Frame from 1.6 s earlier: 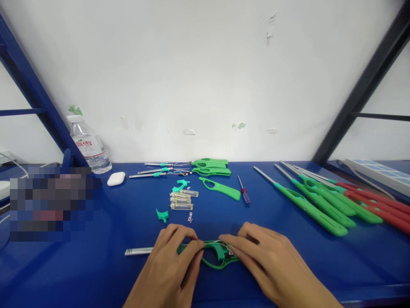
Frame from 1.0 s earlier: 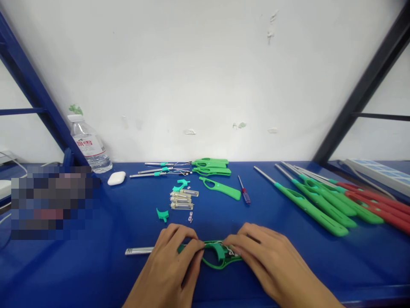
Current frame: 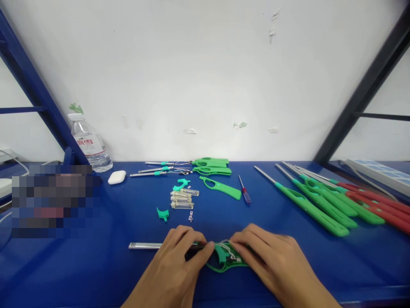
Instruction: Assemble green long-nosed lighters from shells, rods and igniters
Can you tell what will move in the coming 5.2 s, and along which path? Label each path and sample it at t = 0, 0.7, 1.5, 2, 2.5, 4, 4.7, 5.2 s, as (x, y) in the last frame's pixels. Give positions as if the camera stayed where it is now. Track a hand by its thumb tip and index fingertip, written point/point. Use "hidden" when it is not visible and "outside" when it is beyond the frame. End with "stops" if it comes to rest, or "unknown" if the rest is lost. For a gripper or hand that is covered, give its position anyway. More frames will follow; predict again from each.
right hand: (236, 246)/(231, 247) (237, 249)/(234, 251) (236, 255)/(230, 257) (238, 259)/(227, 257) (239, 259)/(227, 258) (236, 259)/(228, 260) stops

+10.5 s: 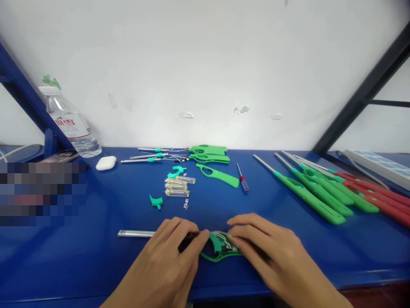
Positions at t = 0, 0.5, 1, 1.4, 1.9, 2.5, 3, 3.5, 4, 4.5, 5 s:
clear plastic fuel tank: (177, 192) (177, 192) (177, 192) (181, 194) (187, 185) (240, 234) (243, 239) (250, 231) (251, 230) (257, 226) (251, 224)
small metal valve lever: (186, 206) (186, 206) (186, 206) (186, 206) (186, 206) (186, 206) (186, 206) (186, 206) (185, 206) (205, 197) (232, 223)
left hand: (190, 244)/(211, 233) (195, 243)/(212, 233) (170, 212)/(184, 205) (172, 197)/(175, 197) (181, 191)/(185, 191) (231, 229)/(244, 190) (214, 210)/(230, 195) (176, 202)/(183, 206) (176, 203)/(181, 210) (197, 197)/(204, 202) (231, 219)/(232, 226)
right hand: (237, 239)/(228, 242) (237, 236)/(228, 239) (237, 235)/(229, 235) (238, 234)/(231, 234) (245, 227)/(237, 227) (254, 239)/(238, 215) (248, 236)/(239, 230) (250, 231)/(246, 227) (249, 232)/(246, 228) (254, 228)/(246, 218) (249, 227)/(238, 219)

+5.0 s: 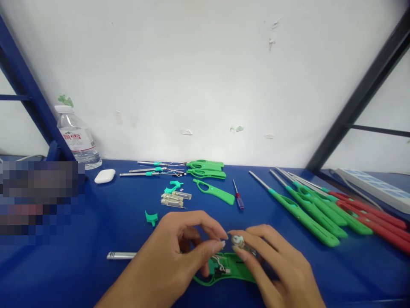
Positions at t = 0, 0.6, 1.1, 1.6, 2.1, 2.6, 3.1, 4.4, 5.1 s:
open green lighter shell with metal rod: (208, 267) (208, 267) (208, 267) (208, 267) (208, 267) (208, 267) (208, 267) (218, 267) (216, 267)
clear plastic fuel tank: (243, 245) (246, 263) (250, 267) (249, 265) (252, 272) (255, 268) (258, 265) (243, 248) (240, 250)
small metal valve lever: (223, 243) (233, 248) (237, 252) (240, 252) hidden hidden hidden (230, 246) (226, 247)
left hand: (223, 239)/(225, 246) (210, 237)/(225, 257) (209, 246)/(225, 270) (212, 246)/(222, 277) (217, 250)/(227, 291) (230, 259)/(228, 307) (230, 245)/(243, 264) (213, 244)/(220, 256) (211, 245)/(218, 257)
right hand: (242, 247)/(231, 239) (243, 260)/(235, 261) (242, 262)/(242, 278) (244, 260)/(247, 281) (243, 268)/(248, 289) (244, 276)/(259, 306) (252, 267)/(255, 286) (241, 246)/(230, 252) (238, 250)/(228, 252)

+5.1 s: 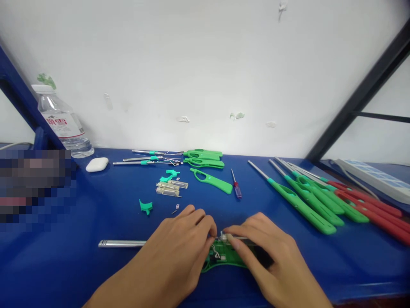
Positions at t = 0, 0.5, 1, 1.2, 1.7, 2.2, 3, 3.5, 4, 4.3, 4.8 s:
left hand: (207, 234)/(213, 245) (206, 232)/(211, 243) (204, 234)/(213, 245) (201, 239)/(213, 248) (202, 239)/(213, 246) (198, 240)/(213, 246) (204, 230)/(208, 240) (206, 229)/(212, 242) (204, 228)/(211, 244) stops
right hand: (234, 238)/(224, 240) (235, 237)/(225, 236) (236, 239)/(226, 237) (236, 240)/(226, 238) (234, 241)/(225, 238) (233, 240)/(224, 236) (234, 237)/(226, 231) stops

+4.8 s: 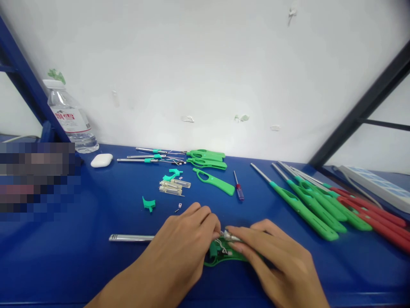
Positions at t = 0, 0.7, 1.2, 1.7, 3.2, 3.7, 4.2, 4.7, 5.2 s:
left hand: (204, 230)/(214, 242) (205, 230)/(214, 244) (206, 232)/(214, 245) (206, 232)/(214, 244) (219, 233)/(223, 244) (213, 238)/(219, 244) (209, 250)/(213, 243) (205, 245)/(208, 252) (201, 245)/(204, 253)
right hand: (238, 240)/(227, 232) (239, 241)/(225, 234) (237, 239)/(225, 234) (235, 240)/(226, 233) (244, 234)/(239, 243) (245, 229)/(237, 230) (240, 230)/(235, 235) (238, 231)/(234, 242) (235, 244)/(227, 240)

